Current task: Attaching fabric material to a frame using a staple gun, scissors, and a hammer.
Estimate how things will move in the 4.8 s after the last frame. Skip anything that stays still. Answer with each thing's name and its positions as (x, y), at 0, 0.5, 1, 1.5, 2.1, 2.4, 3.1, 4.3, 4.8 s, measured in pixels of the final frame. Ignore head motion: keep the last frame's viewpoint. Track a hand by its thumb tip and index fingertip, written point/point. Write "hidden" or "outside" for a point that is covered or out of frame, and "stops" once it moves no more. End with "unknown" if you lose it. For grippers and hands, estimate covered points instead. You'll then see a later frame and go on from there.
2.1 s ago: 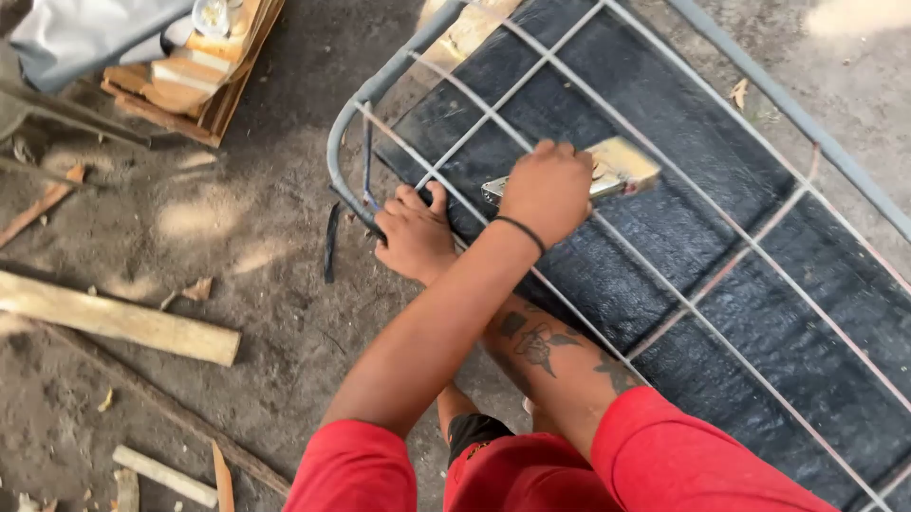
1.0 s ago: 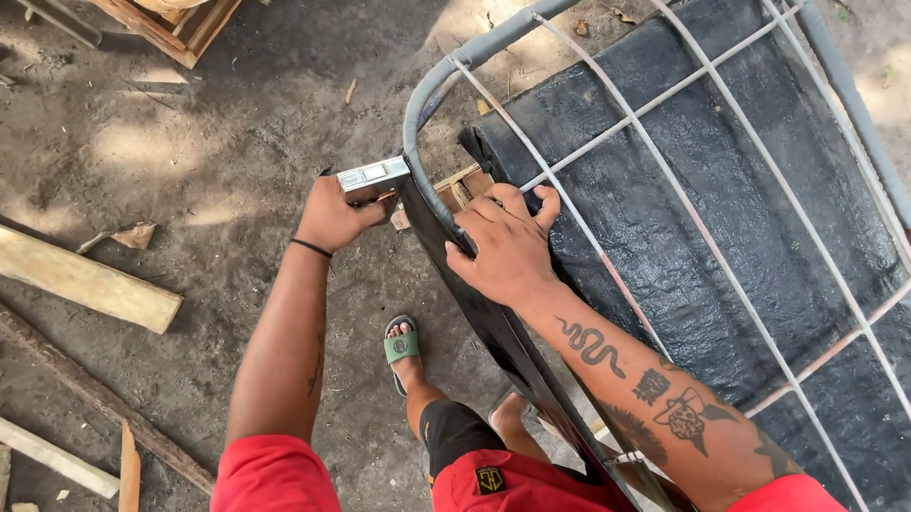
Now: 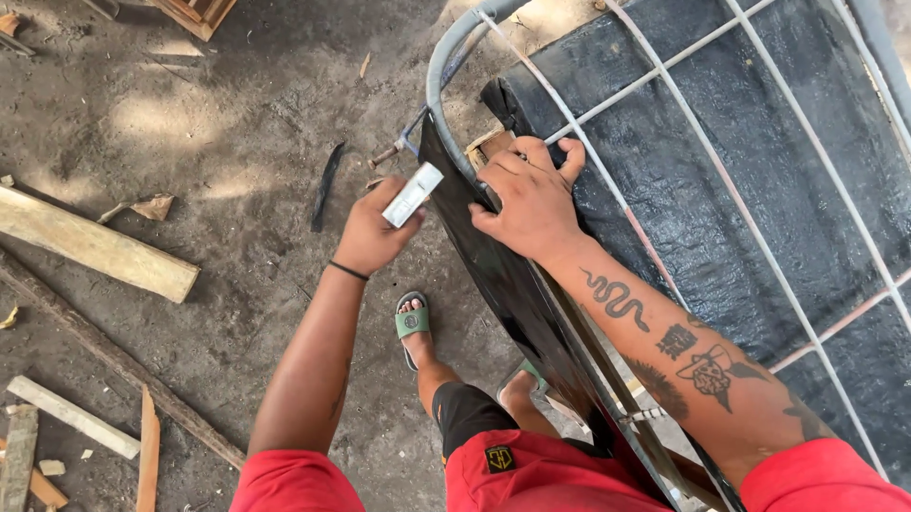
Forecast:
metal staple gun: (411, 196) (435, 194) (449, 255) (472, 261) (473, 261) (470, 260) (505, 317) (513, 367) (541, 378)
black fabric strip: (548, 341) (547, 342) (551, 363) (556, 358) (562, 375) (559, 376) (565, 395) (567, 396) (570, 406)
left hand: (420, 214)/(414, 193) (437, 213)/(429, 204) (454, 275)/(447, 246) (474, 275)/(471, 255) (472, 280)/(462, 273) (474, 284)/(467, 274) (503, 340)/(503, 319) (510, 384)/(514, 355) (542, 392)/(534, 376)
right hand: (481, 202)/(485, 184) (482, 203)/(487, 182) (516, 264)/(530, 197) (525, 282)/(540, 257) (548, 329)/(569, 322) (556, 340)/(573, 334) (556, 339)/(573, 334) (589, 395)/(610, 392) (592, 404)/(608, 400)

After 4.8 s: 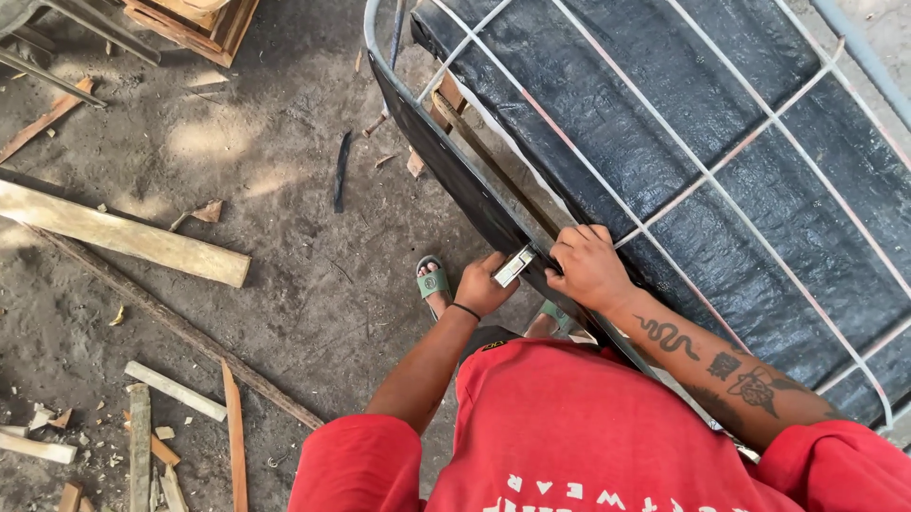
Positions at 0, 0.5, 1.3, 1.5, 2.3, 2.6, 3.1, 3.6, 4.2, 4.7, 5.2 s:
metal staple gun: (514, 266) (513, 281) (464, 327) (454, 348) (527, 347) (531, 297) (541, 291) (540, 286) (549, 330) (592, 342) (598, 344)
black fabric strip: (530, 273) (531, 266) (508, 245) (513, 263) (554, 294) (538, 266) (535, 272) (530, 267) (552, 286) (564, 297) (558, 293)
left hand: (517, 277)/(508, 265) (517, 294)/(504, 292) (472, 350)/(469, 344) (469, 373)/(459, 365) (544, 370)/(521, 344) (537, 321)/(515, 294) (547, 310)/(536, 302) (543, 300)/(528, 300) (548, 362)/(549, 332) (590, 365)/(587, 350) (596, 365)/(593, 353)
right hand: (549, 269)/(559, 261) (585, 317)/(580, 288) (626, 398)/(633, 391) (592, 421)/(616, 393) (708, 450)/(730, 455) (700, 462)/(717, 465) (705, 464)/(718, 466) (710, 467)/(721, 475) (717, 458)/(723, 454) (726, 460)/(729, 460) (721, 468)/(724, 465)

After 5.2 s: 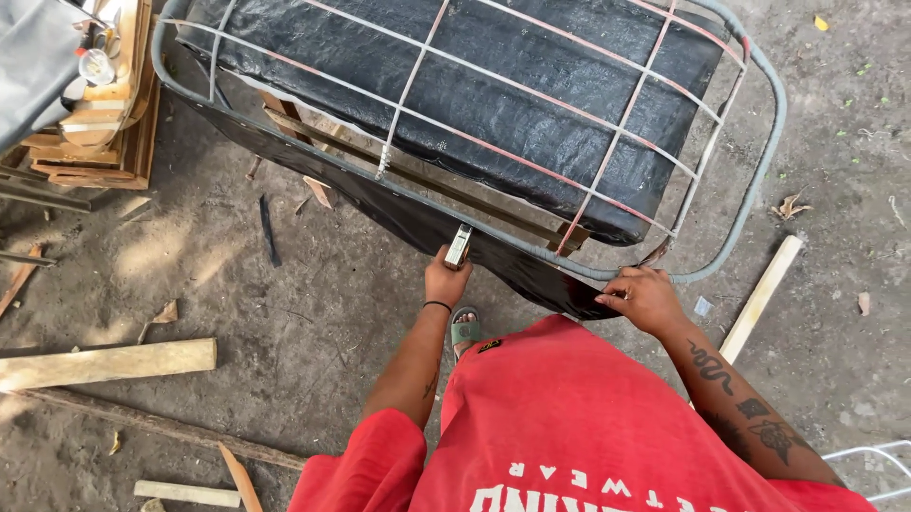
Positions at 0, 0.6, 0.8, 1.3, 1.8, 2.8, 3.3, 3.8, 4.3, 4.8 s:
metal staple gun: (458, 246) (456, 247) (461, 248) (461, 247) (457, 246) (463, 288) (488, 297) (511, 284) (513, 272) (517, 269)
left hand: (465, 264)/(460, 256) (469, 262)/(458, 250) (464, 261)/(456, 258) (466, 259)/(454, 262) (472, 259)/(457, 249) (472, 322)/(464, 285) (502, 309)/(480, 292) (520, 299)/(513, 295) (524, 288)/(512, 279) (519, 283)/(509, 282)
right hand: (599, 299)/(605, 298) (598, 296)/(603, 294) (599, 297)/(605, 295) (599, 300)/(604, 297) (591, 307)/(596, 303) (569, 341)/(569, 337) (610, 302)/(602, 295) (624, 303)/(614, 290) (627, 299)/(624, 288) (628, 300)/(625, 290)

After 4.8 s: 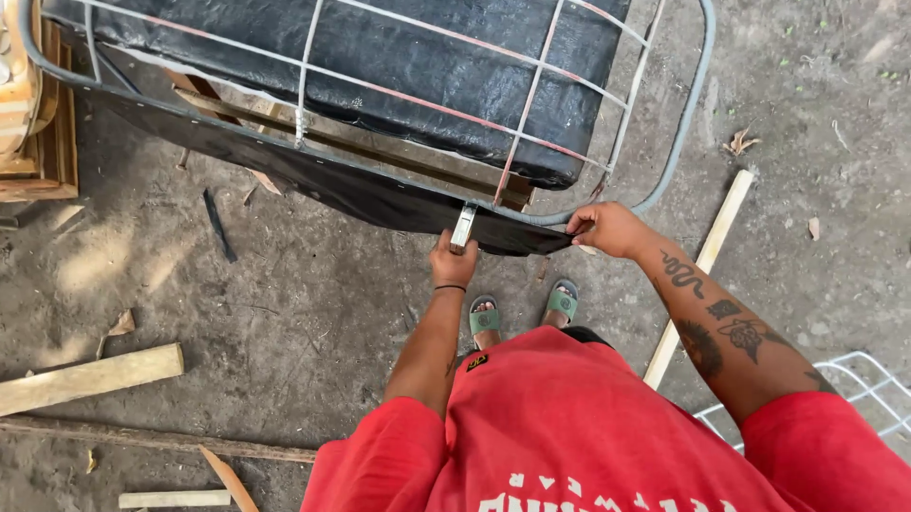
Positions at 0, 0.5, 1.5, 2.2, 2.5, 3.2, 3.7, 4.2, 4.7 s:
metal staple gun: (464, 228) (482, 252) (507, 244) (511, 243) (513, 243) (545, 248) (550, 248) (543, 250) (550, 246)
left hand: (468, 241)/(457, 242) (490, 268)/(477, 245) (519, 261)/(509, 258) (519, 256)/(509, 262) (521, 253)/(509, 255) (552, 264)/(540, 256) (557, 258)/(544, 251) (550, 259)/(540, 257) (555, 253)/(546, 256)
right hand: (573, 244)/(569, 235) (573, 243)/(567, 233) (576, 236)/(570, 226) (580, 237)/(573, 227) (579, 238)/(575, 228) (575, 233)/(573, 224) (576, 230)/(574, 221) (577, 230)/(575, 222) (585, 231)/(596, 219)

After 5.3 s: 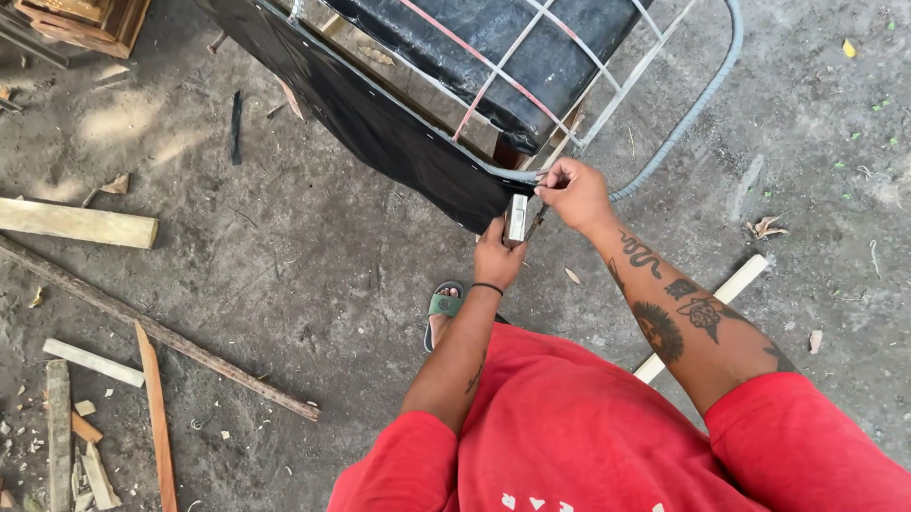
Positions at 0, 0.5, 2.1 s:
black fabric strip: (330, 91) (334, 93) (352, 124)
left hand: (519, 241)/(509, 225) (529, 230)/(517, 220) (272, 418)/(266, 438)
right hand: (538, 191)/(549, 186) (538, 187)/(550, 181) (703, 396)/(708, 396)

